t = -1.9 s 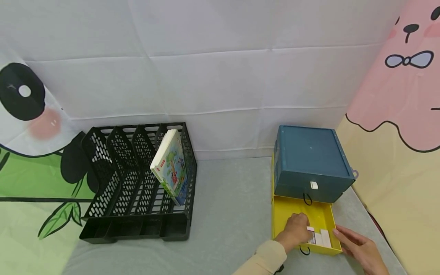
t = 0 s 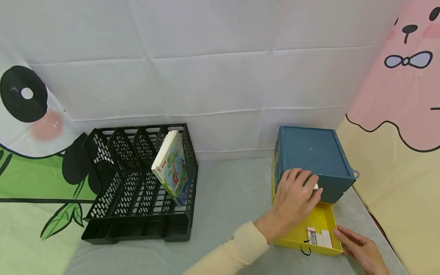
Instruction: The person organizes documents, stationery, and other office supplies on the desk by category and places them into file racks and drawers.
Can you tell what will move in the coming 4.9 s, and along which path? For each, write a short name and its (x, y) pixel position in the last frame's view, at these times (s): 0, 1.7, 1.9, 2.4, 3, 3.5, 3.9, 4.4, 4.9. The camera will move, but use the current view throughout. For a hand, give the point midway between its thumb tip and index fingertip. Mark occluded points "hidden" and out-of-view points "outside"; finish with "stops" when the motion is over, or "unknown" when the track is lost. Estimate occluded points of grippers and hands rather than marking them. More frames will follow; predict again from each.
yellow drawer with black loop handle: (307, 226) (307, 226) (307, 226) (306, 225) (304, 217) (303, 211) (303, 207) (303, 204) (304, 204)
left hand: (311, 184) (294, 173) stops

